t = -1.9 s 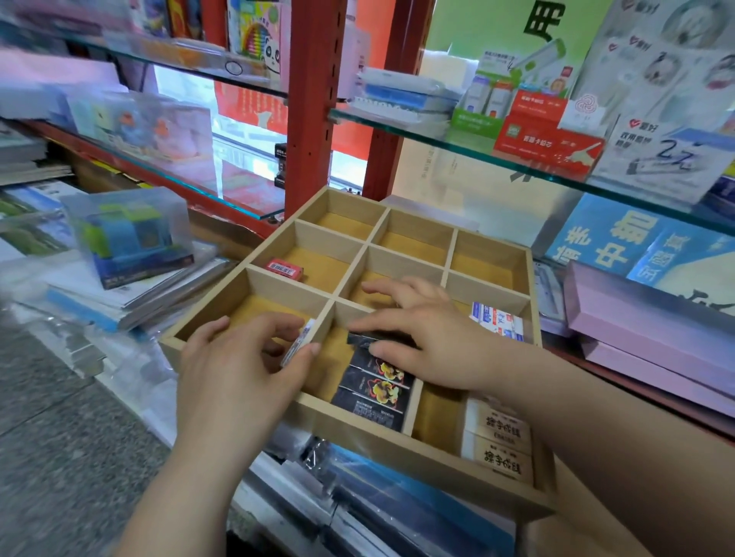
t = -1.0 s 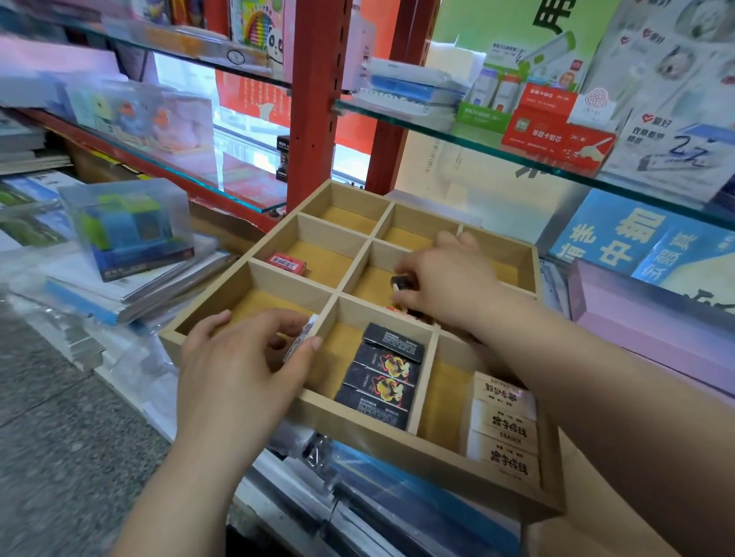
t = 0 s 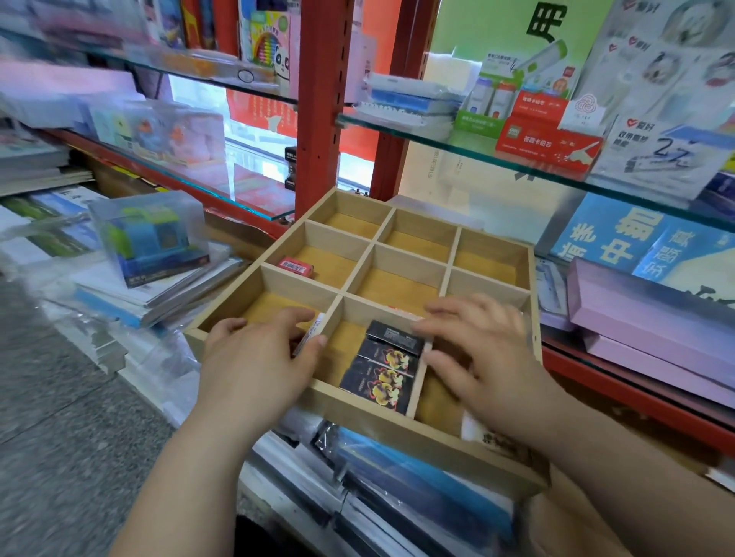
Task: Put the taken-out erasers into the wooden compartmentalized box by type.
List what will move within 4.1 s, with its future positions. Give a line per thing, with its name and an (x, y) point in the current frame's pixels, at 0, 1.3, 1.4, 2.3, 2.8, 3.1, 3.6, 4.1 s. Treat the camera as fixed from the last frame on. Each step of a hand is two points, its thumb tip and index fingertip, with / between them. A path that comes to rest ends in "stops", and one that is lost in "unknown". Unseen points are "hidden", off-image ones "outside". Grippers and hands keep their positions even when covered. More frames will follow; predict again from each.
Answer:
blue and white eraser: (311, 331) (447, 288) (454, 288) (526, 318) hidden hidden hidden hidden
left hand: (329, 305)/(321, 282) (455, 286)/(474, 246) (459, 282)/(482, 250) (557, 305)/(561, 272) (610, 518)/(606, 461) (574, 524)/(543, 471) (572, 525)/(551, 468) (573, 528)/(555, 477)
right hand: (421, 347)/(392, 317) (472, 331)/(456, 311) (485, 325)/(461, 309) (535, 325)/(530, 297) (630, 499)/(610, 482) outside/(576, 556) outside/(522, 549) outside

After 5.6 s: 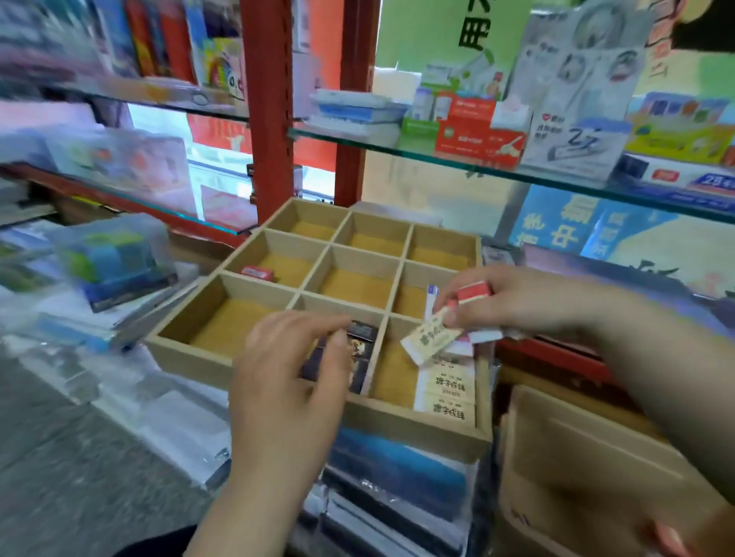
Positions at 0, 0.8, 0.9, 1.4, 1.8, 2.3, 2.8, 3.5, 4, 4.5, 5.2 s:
beige eraser: (431, 336) (398, 365) stops
red sleeved eraser: (477, 308) (429, 338) (429, 338) (429, 338) (429, 338) (429, 338) (429, 338) (429, 338) (429, 338) (429, 338) (436, 344)
red sleeved eraser: hidden (367, 287) (325, 285) (325, 285) (325, 285) (331, 288) (344, 258) (367, 267) (372, 285) stops
red sleeved eraser: hidden (388, 271) (379, 263) (353, 286) (357, 285) (365, 297) stops
left hand: (340, 333)/(364, 326) (290, 297)/(301, 294) (291, 295)/(302, 293) (293, 296)/(305, 293) (295, 298)/(306, 295) (293, 297)/(305, 297) (293, 297)/(304, 297) (291, 300)/(302, 301) (291, 298)/(303, 300) (293, 300)/(305, 301) (299, 307)/(307, 310)
right hand: (432, 322)/(431, 323) (345, 273)/(339, 262) (341, 266)/(334, 257) (352, 273)/(322, 257) (352, 289)/(335, 271) (341, 293)/(313, 271) (344, 271)/(343, 253) (355, 269)/(363, 249) (360, 255)/(343, 254) (370, 279)/(357, 260) (417, 367)/(436, 335)

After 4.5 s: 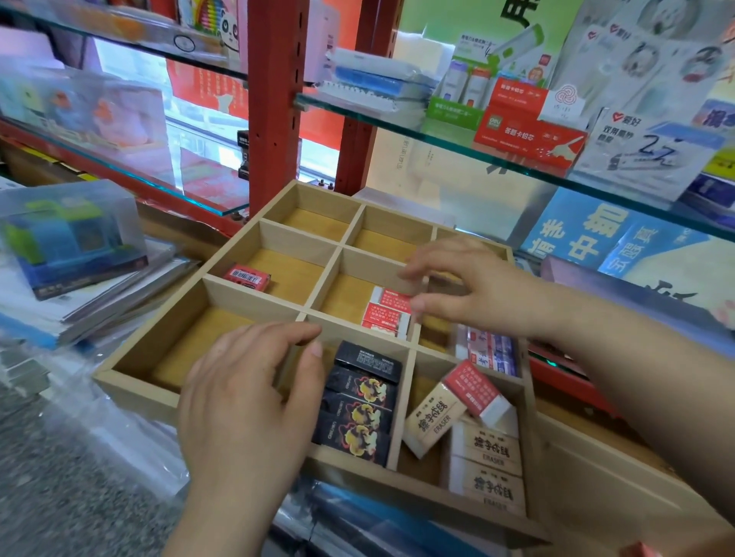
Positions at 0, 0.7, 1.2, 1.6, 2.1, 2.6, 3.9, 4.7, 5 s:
beige eraser: (433, 419) (433, 419) (433, 419) (433, 419) (433, 419) (430, 427) (483, 472) (496, 483) (496, 483)
red sleeved eraser: (477, 393) (486, 402) (497, 336) (371, 313) (384, 320) (387, 326) stops
left hand: (309, 338)/(319, 331) (316, 348)/(321, 342) (314, 357)/(319, 349) (314, 352)/(317, 346) (315, 352)/(318, 348) (317, 357)/(319, 351) (318, 358)/(315, 345) outside outside
right hand: (399, 303)/(382, 274) (460, 429)/(485, 388) (482, 348)/(497, 329) (362, 319)/(361, 297) (383, 315)/(364, 310) (421, 420)/(396, 371) (480, 462)/(443, 413) (646, 485)/(656, 490) (613, 549)/(587, 527)

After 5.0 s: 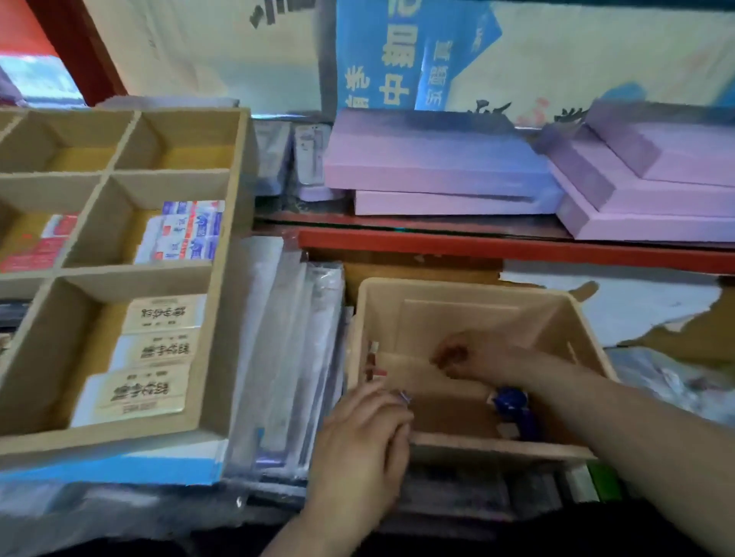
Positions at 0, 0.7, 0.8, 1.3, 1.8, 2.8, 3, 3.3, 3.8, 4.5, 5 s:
white and red labelled eraser: hidden hidden hidden hidden hidden hidden hidden hidden hidden (448, 319) outside
beige plastic bin: (471, 368) (471, 368) (471, 368) (483, 379) (488, 380) (486, 383) (485, 382) (487, 382) (493, 380) (467, 319) (467, 319)
left hand: (408, 422)/(419, 411) (377, 378)/(378, 360) (379, 379)/(374, 356) (366, 375)/(367, 358) (369, 396)/(356, 369) (367, 396)/(354, 365) (364, 391)/(353, 367) (356, 397)/(350, 367) (361, 396)/(341, 359) (379, 518)/(402, 480) outside
right hand: (439, 370)/(423, 360) (373, 380)/(371, 347) (371, 386)/(369, 362) (367, 385)/(363, 365) (373, 374)/(367, 331) (368, 429)/(368, 413) (362, 435)/(358, 404) (357, 428)/(356, 399) (365, 414)/(365, 401) (410, 272)/(417, 281) outside

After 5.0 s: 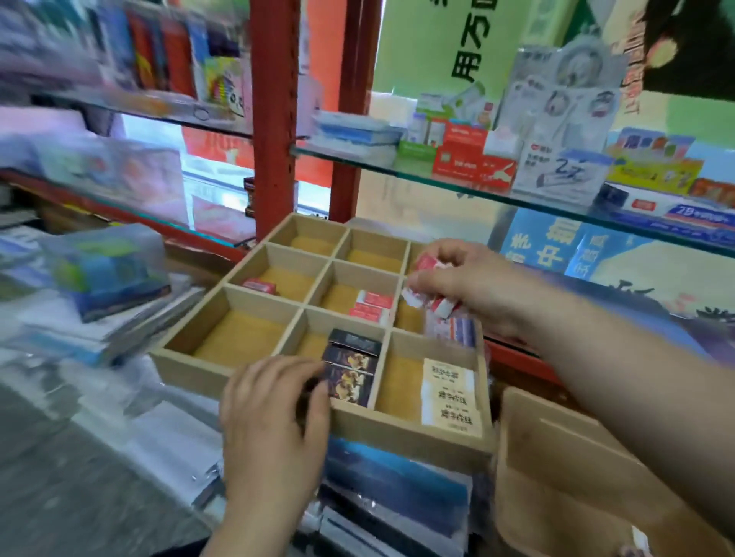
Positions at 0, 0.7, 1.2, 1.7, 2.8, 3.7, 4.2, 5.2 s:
white and red labelled eraser: (426, 287) (333, 303) (332, 302) (332, 302) (332, 302) (332, 302) (364, 265) (375, 251)
red and white eraser: hidden hidden (373, 275) (379, 279) (377, 266) (354, 287) (370, 296) (370, 296)
left hand: (318, 379)/(322, 372) (329, 362)/(337, 371) (326, 375)/(340, 367) (331, 367)/(340, 368) (328, 374)/(341, 371) (330, 366)/(337, 366) (328, 360)/(336, 361) (332, 375)/(336, 361)
right hand: (401, 284)/(413, 276) (333, 307)/(327, 285) (357, 291)/(349, 269) (362, 285)/(348, 274) (364, 279)/(346, 240) (332, 299)/(318, 282) (368, 249)/(368, 250) (373, 258)/(367, 240)

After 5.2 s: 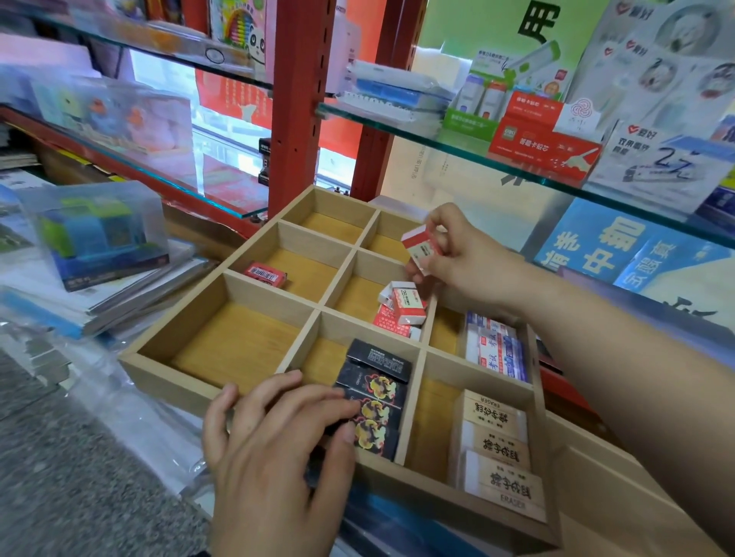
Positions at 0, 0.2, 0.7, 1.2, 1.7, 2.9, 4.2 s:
white and red labelled eraser: (420, 249) (413, 243) (414, 280) (405, 261) (409, 265) (389, 297) (350, 304)
left hand: (357, 418)/(363, 398) (357, 411)/(364, 399) (350, 408)/(361, 399) (342, 401)/(363, 399) (342, 403)/(362, 401) (350, 403)/(366, 399) (349, 411)/(364, 404)
right hand: (412, 255)/(408, 231) (397, 252)/(390, 224) (376, 318)/(396, 271) (390, 274)/(395, 264) (397, 278)/(394, 263) (381, 287)/(386, 289) (352, 305)/(341, 295)

